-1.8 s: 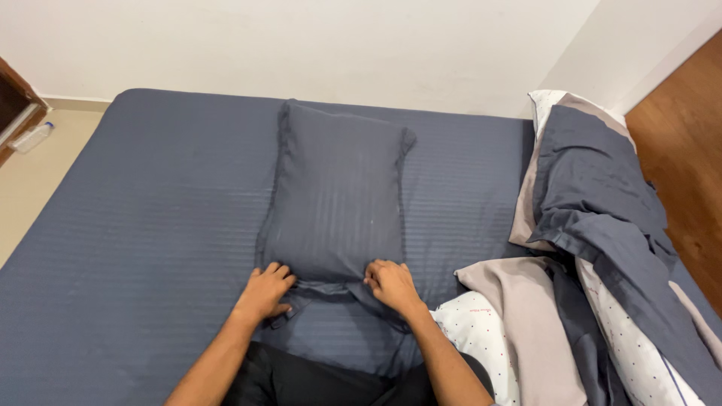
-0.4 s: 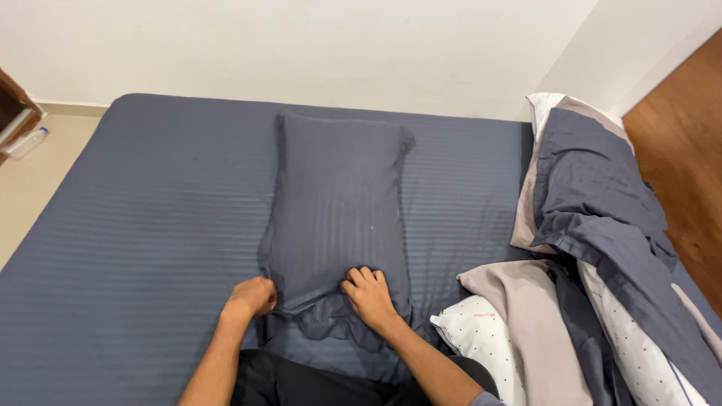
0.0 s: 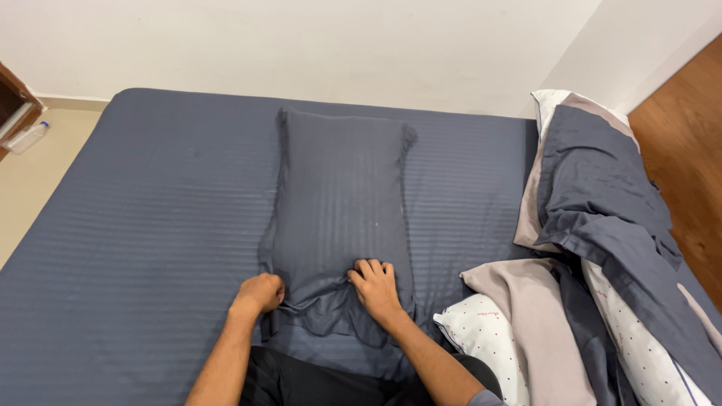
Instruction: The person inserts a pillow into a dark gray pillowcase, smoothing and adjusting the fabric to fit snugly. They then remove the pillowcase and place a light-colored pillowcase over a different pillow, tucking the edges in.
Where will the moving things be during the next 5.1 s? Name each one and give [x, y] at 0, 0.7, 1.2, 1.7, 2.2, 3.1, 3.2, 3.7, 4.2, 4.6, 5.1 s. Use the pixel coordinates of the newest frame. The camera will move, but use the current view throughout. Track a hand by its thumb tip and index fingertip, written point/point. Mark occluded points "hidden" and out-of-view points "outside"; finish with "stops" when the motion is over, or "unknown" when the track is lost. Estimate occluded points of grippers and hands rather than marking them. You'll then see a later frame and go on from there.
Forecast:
left hand: [274, 297]/[279, 296] [282, 299]/[282, 297] [317, 288]/[316, 287] [315, 283]/[312, 280] [308, 282]/[308, 265] [304, 279]/[304, 277] [305, 278]/[305, 275] [302, 283]/[302, 279] [271, 267]/[262, 267] [263, 273]/[254, 273] [293, 286]/[294, 275]
right hand: [351, 281]/[349, 272] [350, 297]/[350, 297] [349, 273]/[351, 274] [347, 290]/[357, 285] [377, 278]/[379, 274] [379, 278]/[383, 278] [378, 284]/[376, 283] [399, 289]/[410, 273] [406, 303]/[414, 304] [408, 303]/[415, 302] [349, 300]/[349, 289]

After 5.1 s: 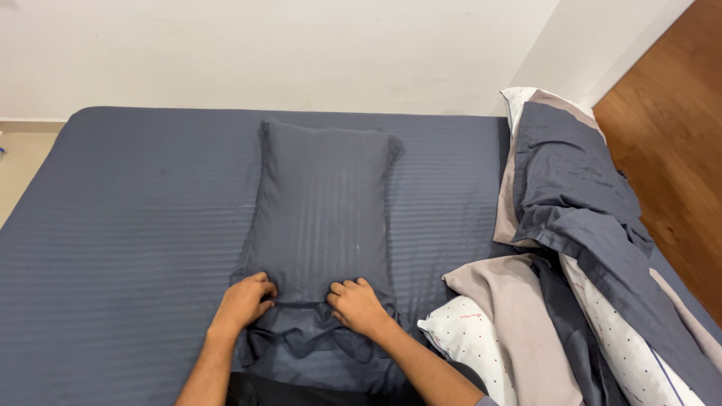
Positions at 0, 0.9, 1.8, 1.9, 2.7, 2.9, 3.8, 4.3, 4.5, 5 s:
pillow in dark gray striped pillowcase: [322, 227] [322, 221] [321, 229] [321, 230] [323, 225] [322, 228] [326, 231] [313, 234] [309, 235] [304, 237]
left hand: [274, 305]/[274, 293] [268, 308]/[270, 306] [265, 310]/[266, 303] [257, 315]/[258, 298] [252, 303]/[256, 302] [249, 316]/[247, 297] [290, 272]/[265, 250] [273, 266]/[244, 263] [266, 284]/[254, 280] [252, 306]/[238, 283]
right hand: [333, 314]/[332, 302] [333, 314]/[323, 310] [331, 327]/[330, 314] [347, 319]/[346, 297] [370, 317]/[368, 302] [375, 320]/[383, 298] [359, 258]/[376, 235] [365, 260]/[382, 237] [364, 284]/[374, 258] [369, 292]/[382, 266]

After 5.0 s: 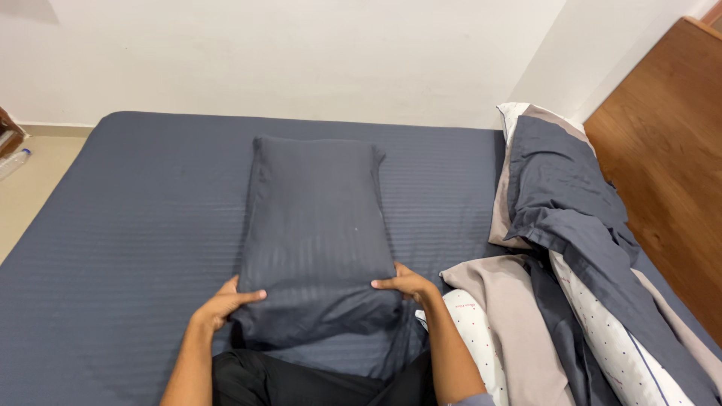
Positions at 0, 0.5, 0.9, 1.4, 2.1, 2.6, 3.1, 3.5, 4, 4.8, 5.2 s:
left hand: [265, 296]/[252, 277] [260, 317]/[235, 298] [303, 309]/[296, 273] [305, 308]/[303, 274] [311, 305]/[307, 279] [310, 311]/[306, 310] [306, 301]/[307, 301] [310, 298]/[309, 297] [313, 299]/[310, 299] [286, 307]/[286, 305] [267, 313]/[269, 309]
right hand: [375, 287]/[387, 265] [386, 304]/[404, 284] [381, 294]/[403, 289] [399, 285]/[408, 298] [384, 294]/[393, 277] [377, 308]/[382, 302] [335, 305]/[339, 294] [332, 297]/[335, 295] [329, 296]/[333, 298] [351, 311]/[354, 300] [355, 319]/[357, 317]

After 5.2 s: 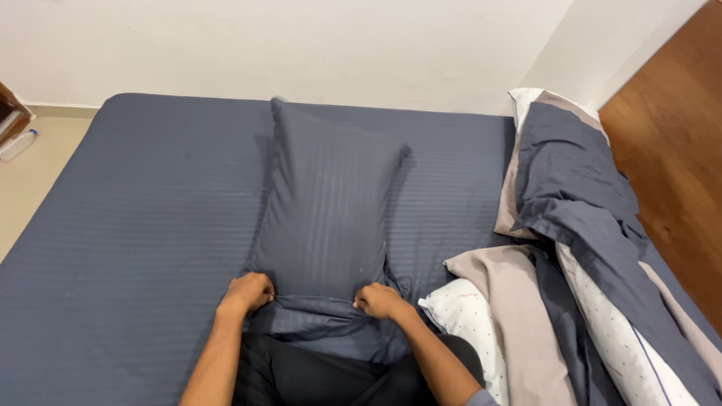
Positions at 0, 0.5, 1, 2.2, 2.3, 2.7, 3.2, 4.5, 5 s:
pillow in dark gray striped pillowcase: [327, 218] [324, 223] [329, 224] [307, 182] [321, 192] [324, 213] [325, 215] [326, 219] [327, 211]
left hand: [268, 297]/[270, 293] [254, 294]/[258, 290] [289, 267]/[275, 261] [255, 189]/[251, 173] [257, 222]/[245, 210] [322, 276]/[317, 250] [325, 278]/[326, 276] [321, 266]/[324, 231] [314, 262]/[318, 233]
right hand: [356, 304]/[358, 302] [382, 295]/[384, 292] [361, 268]/[394, 245] [376, 243]/[388, 216] [374, 246]/[387, 216] [366, 256]/[367, 250] [363, 257]/[361, 253] [377, 276]/[371, 261] [366, 293]/[364, 293]

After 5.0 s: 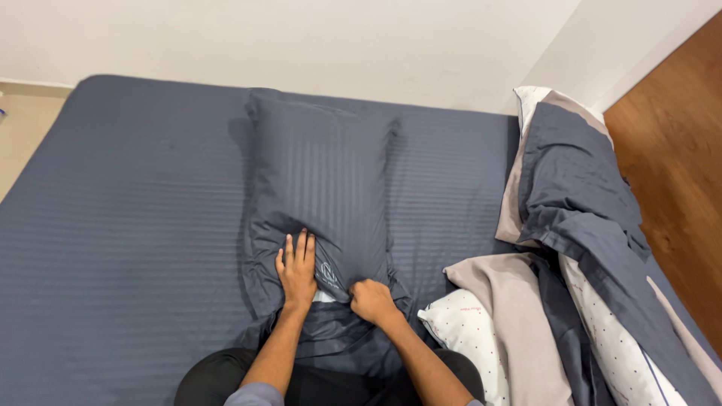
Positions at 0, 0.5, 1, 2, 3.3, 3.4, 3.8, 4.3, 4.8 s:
left hand: [304, 263]/[309, 234] [312, 286]/[311, 236] [294, 271]/[299, 267] [305, 283]/[305, 271] [303, 288]/[304, 276] [297, 289]/[302, 272] [261, 290]/[268, 267] [256, 317]/[243, 284] [276, 247]/[238, 237]
right hand: [358, 297]/[356, 297] [336, 281]/[330, 265] [325, 282]/[332, 254] [324, 299]/[330, 293] [367, 297]/[367, 289] [371, 301]/[373, 287] [387, 293]/[413, 270] [416, 309]/[420, 296] [390, 240]/[408, 234]

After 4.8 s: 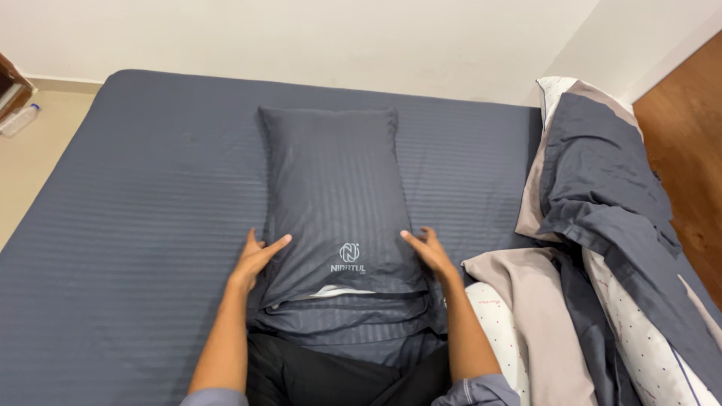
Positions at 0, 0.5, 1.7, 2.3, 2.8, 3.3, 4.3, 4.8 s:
pillow in dark gray striped pillowcase: [340, 213] [340, 209] [334, 203] [334, 199] [330, 195] [332, 189] [329, 193] [324, 191]
left hand: [290, 242]/[252, 231] [309, 229]/[289, 209] [269, 297]/[245, 270] [266, 270]/[235, 249] [245, 254]/[251, 249] [244, 249]/[246, 237] [236, 228]/[235, 236] [227, 235]/[224, 245]
right hand: [403, 237]/[421, 230] [383, 236]/[395, 221] [386, 277]/[388, 260] [326, 297]/[327, 264] [354, 287]/[348, 266] [410, 247]/[409, 246] [379, 281]/[392, 262] [409, 248]/[408, 244]

